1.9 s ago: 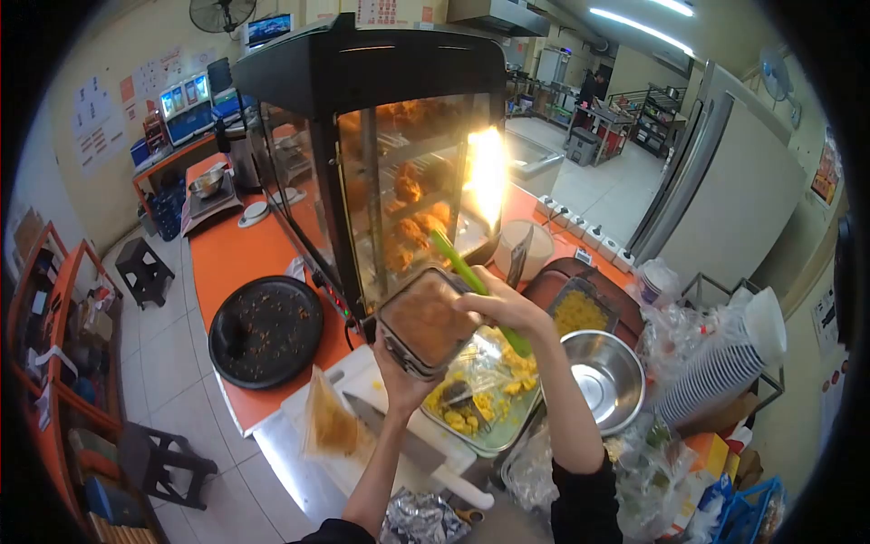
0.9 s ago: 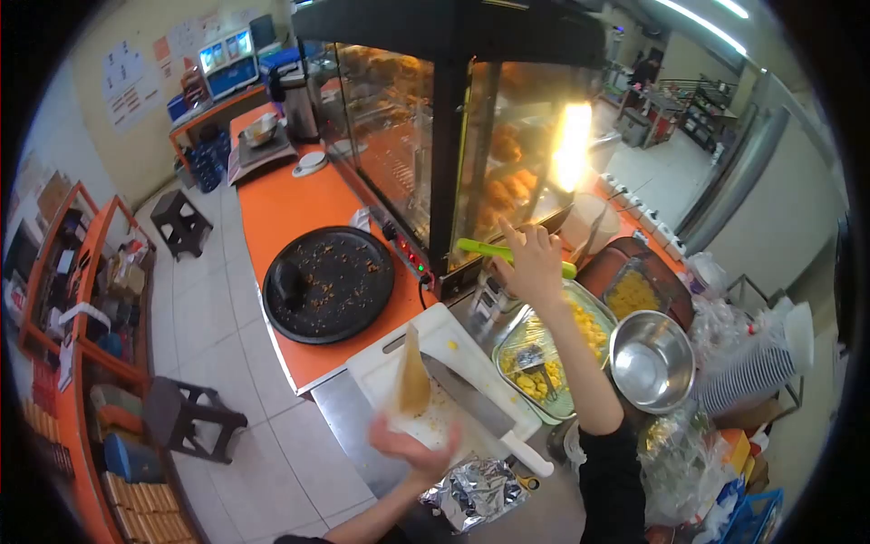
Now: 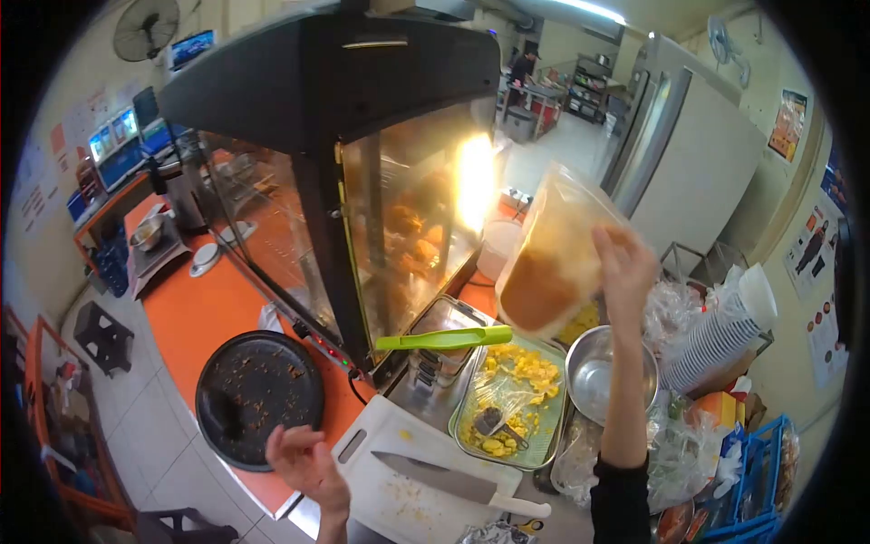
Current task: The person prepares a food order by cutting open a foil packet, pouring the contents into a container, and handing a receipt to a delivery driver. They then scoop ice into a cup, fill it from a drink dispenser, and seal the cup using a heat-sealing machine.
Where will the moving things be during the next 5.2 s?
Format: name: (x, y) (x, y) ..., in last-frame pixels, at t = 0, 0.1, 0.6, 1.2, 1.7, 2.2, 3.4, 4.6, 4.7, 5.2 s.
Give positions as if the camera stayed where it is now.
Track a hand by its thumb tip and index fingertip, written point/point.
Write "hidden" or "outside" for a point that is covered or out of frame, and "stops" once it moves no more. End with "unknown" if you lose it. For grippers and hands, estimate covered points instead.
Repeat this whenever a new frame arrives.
plastic bag of brown powder: (555, 258) (535, 242) (490, 270) (490, 270) (490, 270) (490, 270) hidden hidden hidden hidden
silver foil packet: (496, 534) (496, 534) (496, 534) outside (276, 537) (237, 482) hidden hidden hidden hidden
yellow-handled scissors: (527, 525) (527, 525) (527, 525) (527, 525) (500, 533) (503, 543) hidden hidden hidden hidden
left hand: (318, 445)/(274, 424) (291, 433)/(253, 415) (245, 463)/(221, 448) outside outside/(242, 539) (213, 505)/(216, 498) unknown
right hand: (596, 234)/(596, 231) (558, 220)/(560, 220) (518, 313)/(517, 306) outside (490, 540)/(502, 529) (545, 543)/(549, 537) (99, 513)/(96, 506) unknown

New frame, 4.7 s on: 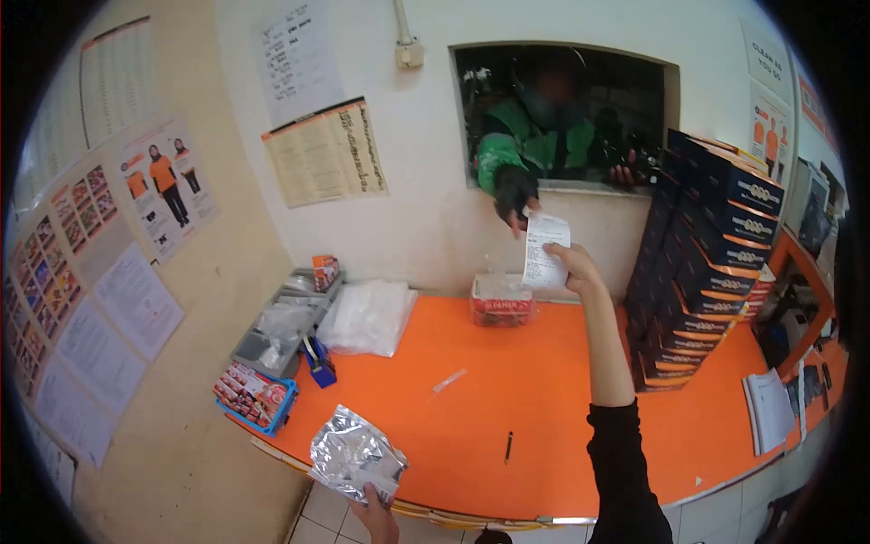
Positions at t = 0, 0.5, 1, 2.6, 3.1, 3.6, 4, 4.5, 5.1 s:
silver foil packet: (357, 456) (388, 535) hidden hidden hidden hidden hidden hidden hidden
paper receipt: (545, 252) outside hidden hidden hidden hidden hidden hidden hidden
left hand: (365, 487)/(352, 480) outside/(377, 539) unknown
right hand: (545, 246)/(542, 243) outside unknown

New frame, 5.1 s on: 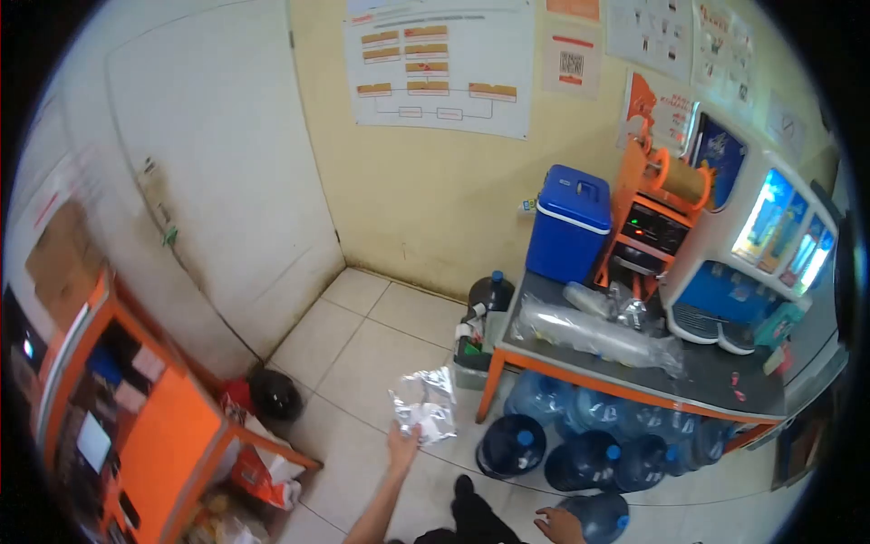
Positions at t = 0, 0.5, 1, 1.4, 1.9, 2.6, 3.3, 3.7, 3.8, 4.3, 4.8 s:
silver foil packet: (424, 405) (469, 304) (476, 327) (484, 349) (483, 316) hidden hidden hidden hidden hidden hidden
left hand: (419, 423)/(409, 419) (461, 325)/(457, 314) (483, 344)/(484, 333) (485, 367)/(486, 366) (480, 327)/(481, 326) (508, 383)/(550, 363) (660, 488)/(662, 488) (651, 393)/(660, 356) (648, 377)/(660, 343) (654, 363)/(660, 339) (658, 368)/(659, 343)
right hand: (532, 523)/(537, 514) (465, 366)/(467, 372) (470, 347)/(472, 355) (469, 350)/(470, 356) (460, 341)/(464, 346) (538, 433)/(542, 425) outside/(635, 540) (696, 367)/(697, 359) (680, 361)/(677, 357) (655, 358)/(645, 360) (658, 351)/(649, 357)

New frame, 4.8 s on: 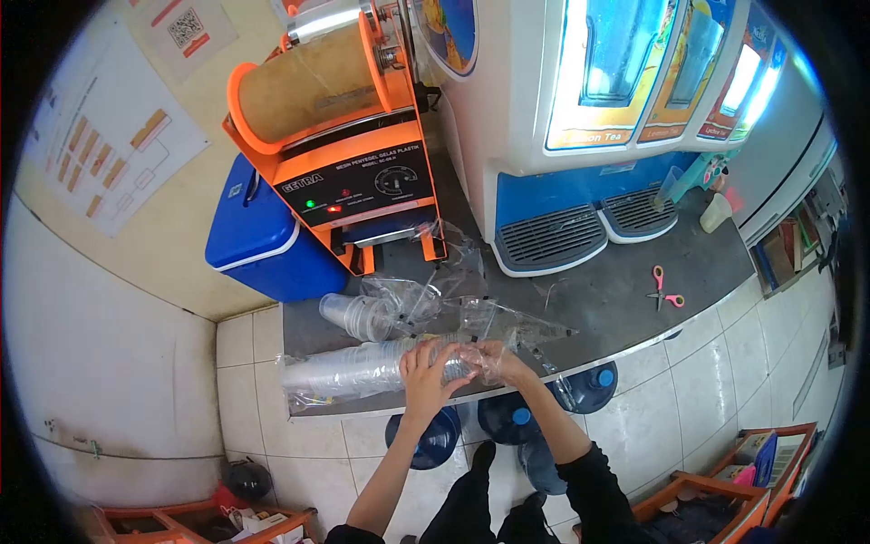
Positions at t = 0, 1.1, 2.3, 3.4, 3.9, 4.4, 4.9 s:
clear plastic drink cup: (468, 360) (546, 343) (708, 417) (753, 312) (793, 355) (786, 369) (786, 364)
small clear measuring cup: (667, 189) (667, 189) (667, 189) (682, 173) (678, 163) (673, 153) (670, 157)
left hand: (469, 380)/(456, 347) (464, 382)/(455, 345) (719, 413)/(697, 404) (770, 332)/(731, 308) (801, 384)/(789, 316) (797, 401)/(771, 333) (799, 391)/(773, 334)
right hand: (462, 352)/(458, 354) (584, 340)/(578, 343) (727, 336)/(732, 313) (675, 171)/(681, 165) (683, 169)/(694, 155) (671, 165)/(676, 154) (670, 166)/(671, 156)

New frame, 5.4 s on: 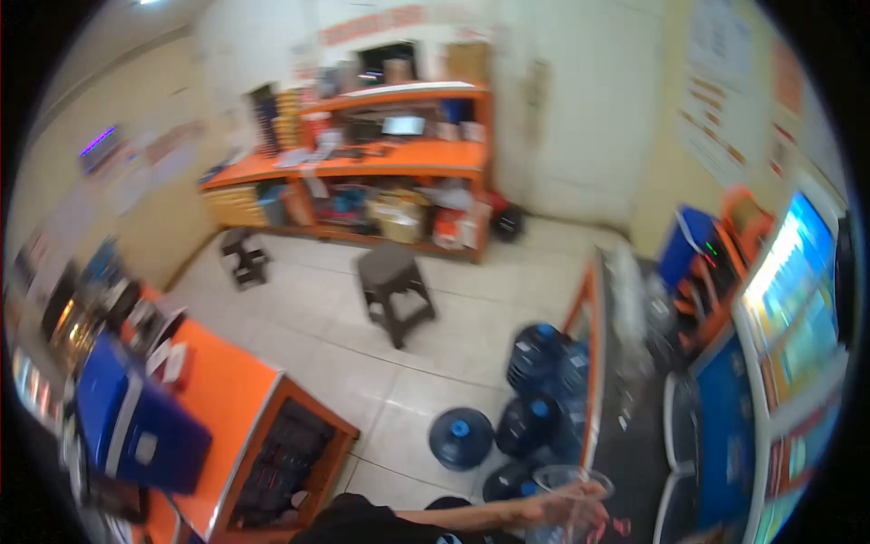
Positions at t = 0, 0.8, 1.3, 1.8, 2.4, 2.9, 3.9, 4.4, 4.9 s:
clear plastic drink cup: (568, 499) (553, 495) (565, 496) (637, 511) (658, 540) outside (615, 528) (608, 526) (605, 520)
small clear measuring cup: (725, 536) (725, 537) (725, 537) (724, 538) outside outside (722, 542) stops
left hand: (532, 515)/(603, 498) (522, 487)/(584, 464) (576, 492)/(590, 478) (626, 531)/(645, 496) outside/(677, 525) outside/(673, 534) outside/(630, 513) outside/(620, 510) outside/(619, 503)
right hand: (721, 532)/(729, 539) (719, 528)/outside (720, 529)/outside (712, 534)/outside outside outside (721, 532)/(721, 543) stops

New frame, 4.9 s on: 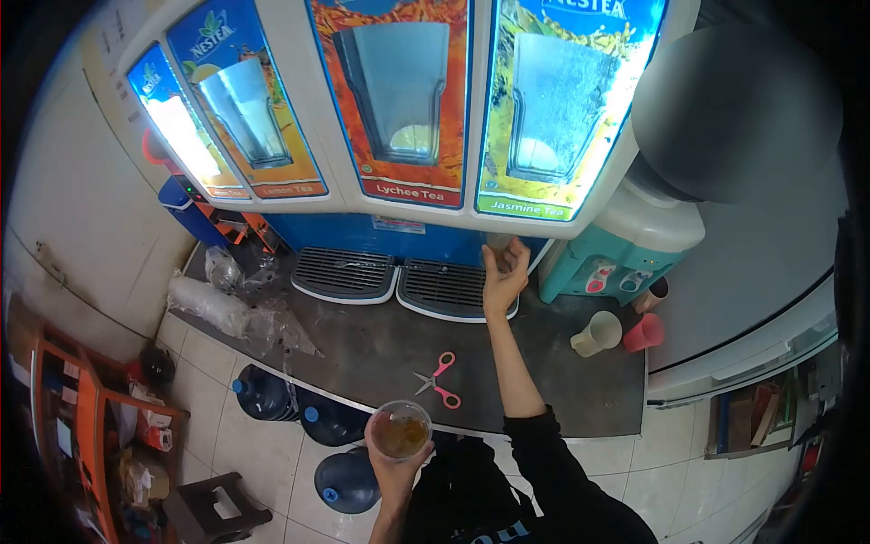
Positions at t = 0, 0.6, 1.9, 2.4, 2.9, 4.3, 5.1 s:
clear plastic drink cup: (400, 431) (455, 371) hidden hidden hidden hidden hidden
small clear measuring cup: (502, 253) (481, 343) hidden hidden hidden hidden hidden
left hand: (434, 445)/(382, 413) (479, 395)/(440, 343) unknown
right hand: (486, 247)/(510, 239) (507, 345)/(479, 343) unknown

